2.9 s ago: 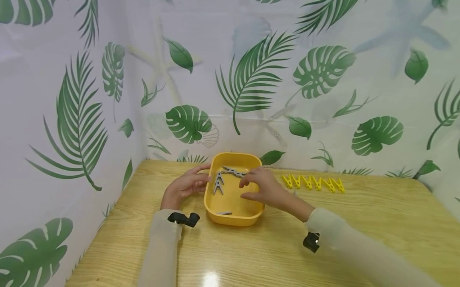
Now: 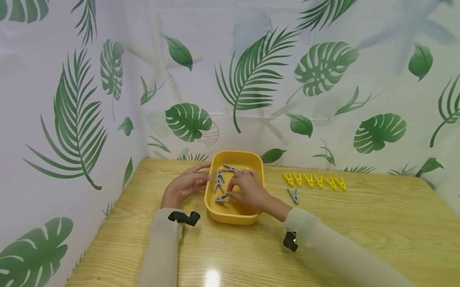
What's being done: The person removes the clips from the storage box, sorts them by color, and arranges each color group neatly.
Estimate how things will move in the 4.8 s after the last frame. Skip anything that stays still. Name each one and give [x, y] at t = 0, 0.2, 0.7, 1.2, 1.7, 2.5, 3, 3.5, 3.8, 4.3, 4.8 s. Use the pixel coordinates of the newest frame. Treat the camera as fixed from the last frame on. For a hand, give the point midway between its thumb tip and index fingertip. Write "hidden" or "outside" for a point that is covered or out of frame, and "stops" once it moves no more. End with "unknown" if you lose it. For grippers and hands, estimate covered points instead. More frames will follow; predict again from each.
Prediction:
gray clothespin: [222, 199] [225, 197] [243, 181] [288, 176] [314, 199] [307, 196] stops
right hand: [235, 190] [235, 189] [250, 174] [292, 168] [318, 187] [314, 186] [310, 178] [297, 170] [278, 165] [241, 173] [230, 181]

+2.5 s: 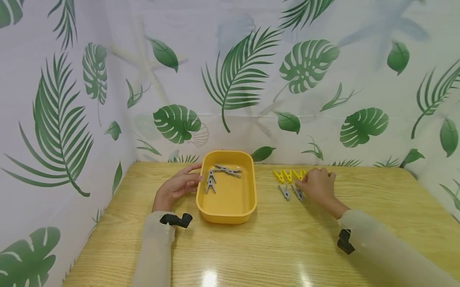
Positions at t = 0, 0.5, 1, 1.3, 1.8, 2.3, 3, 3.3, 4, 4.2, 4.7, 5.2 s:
gray clothespin: [210, 186] [210, 186] [210, 186] [210, 186] [210, 186] [210, 186] [211, 187] [211, 188] [212, 201] [212, 199] [227, 184] [279, 169]
right hand: [304, 182] [300, 174] [287, 166] [268, 163] [232, 172] [222, 181] [220, 181] [219, 183] [220, 196] [220, 195] [235, 182] [282, 170]

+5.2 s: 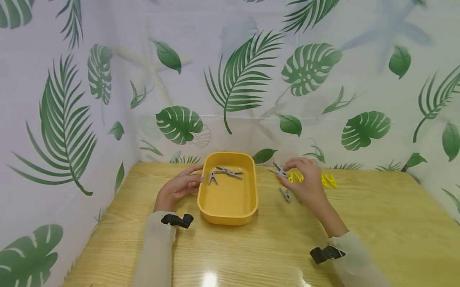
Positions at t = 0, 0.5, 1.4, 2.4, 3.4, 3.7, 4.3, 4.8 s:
gray clothespin: [280, 171] [314, 174] [312, 189] [309, 195] stops
right hand: [284, 172] [315, 174] [316, 188] [315, 188] [286, 172] [256, 167] [242, 166] [238, 164]

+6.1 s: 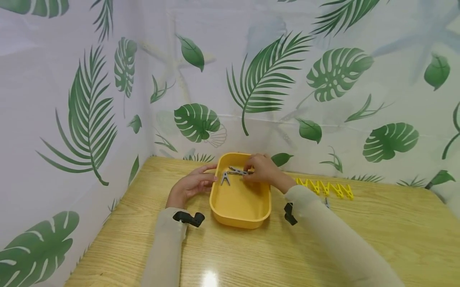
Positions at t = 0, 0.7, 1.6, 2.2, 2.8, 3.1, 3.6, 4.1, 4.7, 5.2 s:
gray clothespin: [246, 173] [264, 176] [316, 183] [341, 197] [341, 205] [340, 205] [339, 204] [338, 204] [337, 203] hidden
right hand: [250, 174] [268, 175] [321, 183] [343, 198] [341, 206] [341, 206] [340, 207] [340, 207] [336, 202] [328, 194]

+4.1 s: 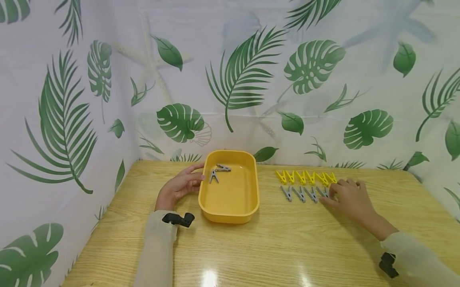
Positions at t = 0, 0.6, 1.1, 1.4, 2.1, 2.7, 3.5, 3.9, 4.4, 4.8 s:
gray clothespin: [213, 176] [213, 176] [213, 176] [213, 176] [213, 176] [213, 176] [213, 177] [217, 178] [218, 188] [219, 194]
right hand: [325, 196] [322, 191] [313, 184] [299, 175] [249, 163] [234, 166] [223, 172] [224, 174] [226, 185] [229, 190]

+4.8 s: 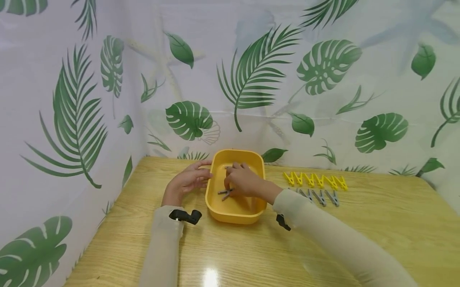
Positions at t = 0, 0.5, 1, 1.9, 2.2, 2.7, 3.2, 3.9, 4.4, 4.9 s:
gray clothespin: [226, 194] [230, 188] [253, 181] [321, 181] [339, 182] [347, 186] [347, 194] stops
right hand: [236, 190] [242, 185] [262, 180] [325, 181] [339, 183] [346, 187] [347, 195] [348, 199] [348, 199] [346, 196]

